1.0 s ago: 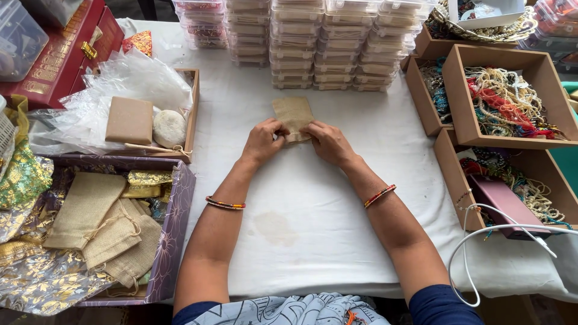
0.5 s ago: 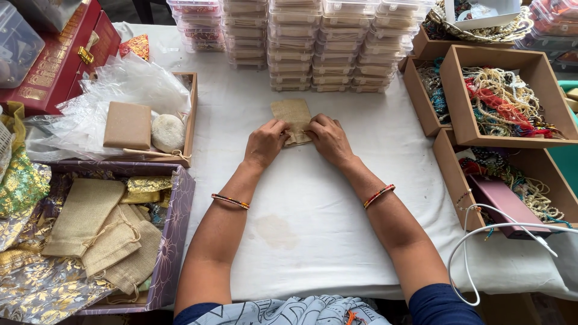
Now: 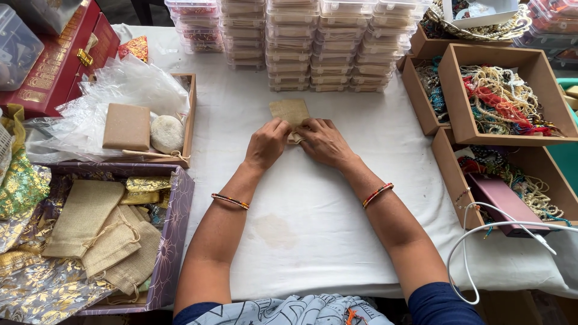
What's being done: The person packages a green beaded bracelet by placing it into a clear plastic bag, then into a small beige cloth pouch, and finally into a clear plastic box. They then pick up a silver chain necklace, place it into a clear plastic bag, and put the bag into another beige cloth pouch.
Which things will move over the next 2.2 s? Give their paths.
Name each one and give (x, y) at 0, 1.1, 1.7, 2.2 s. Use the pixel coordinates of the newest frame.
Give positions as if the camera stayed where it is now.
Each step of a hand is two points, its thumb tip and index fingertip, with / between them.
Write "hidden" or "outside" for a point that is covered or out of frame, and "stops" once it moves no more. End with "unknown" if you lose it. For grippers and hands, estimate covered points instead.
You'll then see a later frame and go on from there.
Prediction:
left hand: (288, 132)/(286, 130) (282, 136)/(281, 132) (292, 138)/(289, 126) (290, 150)/(300, 129)
right hand: (300, 143)/(297, 130) (307, 132)/(305, 129) (300, 149)/(294, 148) (300, 147)/(298, 140)

